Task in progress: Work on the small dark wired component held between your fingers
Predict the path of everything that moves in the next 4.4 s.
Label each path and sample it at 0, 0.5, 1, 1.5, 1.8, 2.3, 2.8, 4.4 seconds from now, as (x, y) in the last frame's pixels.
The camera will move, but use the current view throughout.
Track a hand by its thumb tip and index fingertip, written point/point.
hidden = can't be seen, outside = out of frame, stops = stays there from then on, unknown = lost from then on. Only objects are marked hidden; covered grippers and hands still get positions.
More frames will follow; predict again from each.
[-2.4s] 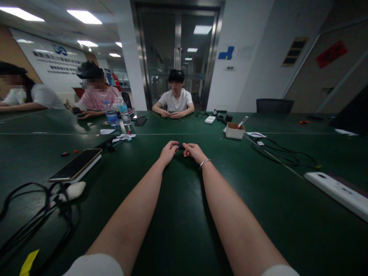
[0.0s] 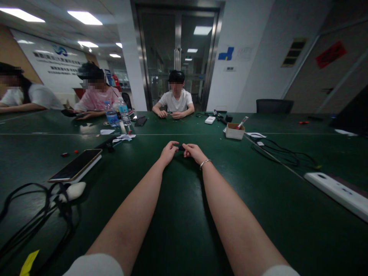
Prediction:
left hand: (177, 147)/(179, 144) (179, 147)/(179, 144) (179, 147)/(178, 146) (180, 147)/(180, 144) (179, 147)/(180, 144) (179, 146)/(179, 146) (177, 145)/(177, 144) (176, 143)/(176, 151)

